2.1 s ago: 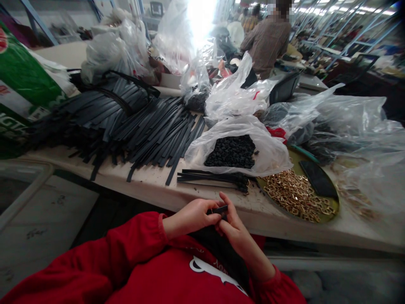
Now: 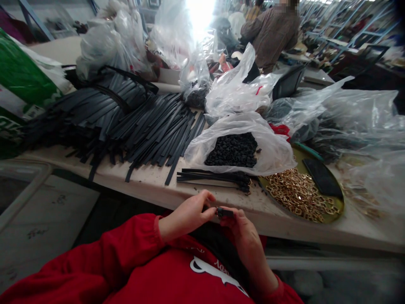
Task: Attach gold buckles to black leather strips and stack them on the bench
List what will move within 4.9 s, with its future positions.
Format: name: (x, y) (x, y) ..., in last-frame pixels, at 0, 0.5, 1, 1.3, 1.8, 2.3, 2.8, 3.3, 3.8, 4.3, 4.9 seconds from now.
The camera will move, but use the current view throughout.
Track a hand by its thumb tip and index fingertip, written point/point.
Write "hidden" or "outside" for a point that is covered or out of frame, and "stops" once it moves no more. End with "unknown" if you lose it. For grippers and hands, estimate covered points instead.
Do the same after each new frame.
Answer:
black leather strip: (224, 214) (214, 210) (217, 222) (215, 237) (215, 243) (214, 242) (214, 239) (214, 241) (213, 243) (211, 244) (204, 248)
gold buckle: (218, 212) hidden hidden hidden (231, 238) (229, 239) (228, 240) (229, 242) hidden hidden (233, 252)
left hand: (215, 210)/(215, 204) (218, 213)/(215, 210) (220, 225)/(221, 222) (215, 236)/(219, 232) (214, 247)/(207, 257) (214, 245)/(206, 258) (214, 245)/(209, 253) (211, 241)/(203, 255) unknown
right hand: (231, 212)/(221, 211) (222, 215)/(221, 219) (223, 219)/(224, 216) (221, 233)/(219, 234) (220, 236)/(218, 236) (219, 241)/(214, 235) stops

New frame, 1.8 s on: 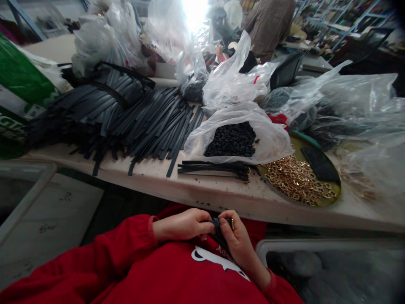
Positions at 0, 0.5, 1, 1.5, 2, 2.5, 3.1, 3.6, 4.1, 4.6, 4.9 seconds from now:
black leather strip: (216, 226) (215, 227) (216, 225) (215, 226) (214, 227) (212, 228) (206, 231) (200, 236) (214, 230) (223, 168) (207, 169)
gold buckle: (231, 222) (230, 223) (229, 224) (230, 226) hidden hidden (233, 234) (228, 234) (223, 239) hidden hidden

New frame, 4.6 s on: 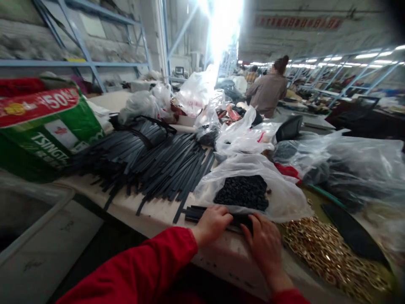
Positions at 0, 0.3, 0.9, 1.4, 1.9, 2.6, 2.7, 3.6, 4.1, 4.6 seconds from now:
black leather strip: (235, 220) (218, 219) stops
black leather strip: hidden (190, 182) (182, 219) (211, 252) (210, 235) (232, 237) (233, 240) (235, 259) (237, 238) (250, 251)
small black leather loop: hidden hidden hidden hidden hidden (247, 226) (249, 232) (242, 254) hidden hidden
left hand: (231, 222)/(230, 222) (194, 175)/(192, 175) (205, 212)/(202, 210) (226, 248)/(230, 246) (223, 228)/(229, 226) (230, 244)/(236, 247) (228, 249)/(236, 252) (233, 266)/(229, 279) (239, 245)/(238, 252) (248, 254)/(243, 269)
right hand: (243, 223)/(250, 215) (244, 227)/(250, 216) (248, 231)/(240, 221) (240, 218)/(239, 214) (246, 196)/(245, 194) (252, 227)/(253, 224) (251, 234)/(253, 234) (244, 256)/(241, 254) (273, 245)/(269, 246) (290, 238)/(292, 244)

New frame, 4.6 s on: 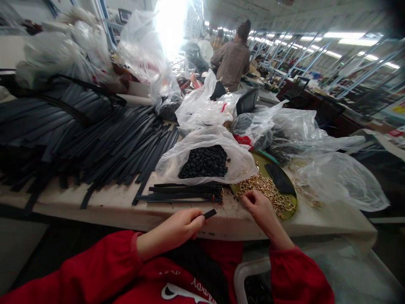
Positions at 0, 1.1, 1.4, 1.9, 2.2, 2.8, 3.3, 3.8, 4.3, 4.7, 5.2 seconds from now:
black leather strip: (208, 215) (205, 228) (207, 226) (198, 229) (202, 230) (203, 220) (195, 196) (189, 194) (194, 209) (200, 216) (194, 224)
gold buckle: (241, 198) (196, 229) (198, 230) (196, 234) (196, 235) (192, 218) hidden hidden hidden hidden hidden
small black leather loop: hidden hidden hidden hidden hidden hidden hidden (199, 190) (206, 208) (208, 216) (203, 221)
left hand: (205, 218)/(202, 231) (197, 233)/(197, 234) (195, 237)/(194, 237) (196, 238)/(193, 239) (198, 240)/(194, 239) (197, 224)/(191, 225) (193, 199)/(193, 203) (192, 197)/(193, 201) (191, 215)/(192, 218) (193, 222)/(192, 226) (193, 229)/(193, 235)
right hand: (241, 196)/(243, 201) (200, 230)/(198, 232) (202, 226)/(199, 228) (203, 224)/(199, 232) (207, 223)/(203, 225) (195, 225)/(196, 226) (209, 169)/(208, 170) (200, 193)/(203, 189) (200, 214)/(206, 211) (201, 221)/(209, 219) (207, 221)/(207, 219)

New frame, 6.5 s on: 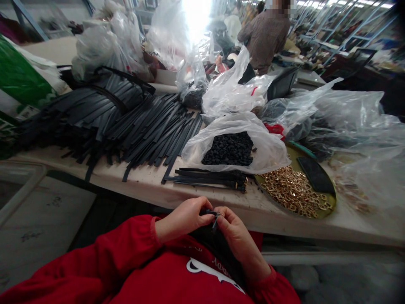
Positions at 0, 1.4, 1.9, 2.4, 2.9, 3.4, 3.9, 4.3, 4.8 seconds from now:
black leather strip: (209, 212) (215, 235) (214, 235) (224, 175) (204, 185) stops
black leather strip: hidden hidden hidden hidden (175, 152) (160, 136) (179, 245) (186, 210) (187, 201)
left hand: (214, 216)/(212, 213) (218, 232)/(215, 238) (217, 243)/(211, 250) (217, 177)/(219, 176) (179, 146)/(176, 144) (173, 145)/(170, 145) (215, 209)/(220, 215) (210, 193)/(218, 191) (209, 180)/(216, 185)
right hand: (220, 216)/(222, 220) (222, 229)/(220, 231) (221, 232)/(215, 231) (236, 174)/(238, 173) (220, 185)/(229, 172) (220, 191)/(219, 182) (227, 184)/(225, 180) (246, 156)/(245, 152) (237, 157)/(235, 147)

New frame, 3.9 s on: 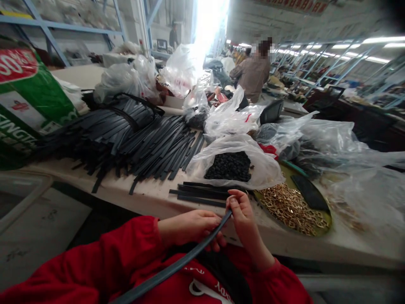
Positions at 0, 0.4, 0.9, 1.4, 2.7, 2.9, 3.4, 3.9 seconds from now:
black leather strip: (187, 258) (193, 222) (193, 213) (188, 217) (223, 217) (226, 213) (224, 214) (218, 224)
small black leather loop: hidden hidden hidden (234, 181) (229, 216) (222, 215) (223, 215) hidden
left hand: (221, 220)/(225, 227) (215, 205)/(222, 204) (214, 194)/(220, 198) (214, 199)/(214, 204) (218, 226)/(226, 217) (222, 216)/(226, 212) (223, 215)/(222, 225) (215, 225)/(211, 235)
right hand: (231, 197)/(229, 194) (246, 172)/(244, 169) (237, 173)/(235, 164) (236, 179)/(237, 179) (228, 216)/(229, 216) (224, 216)/(222, 216) (226, 215)/(225, 213) (224, 223)/(222, 223)

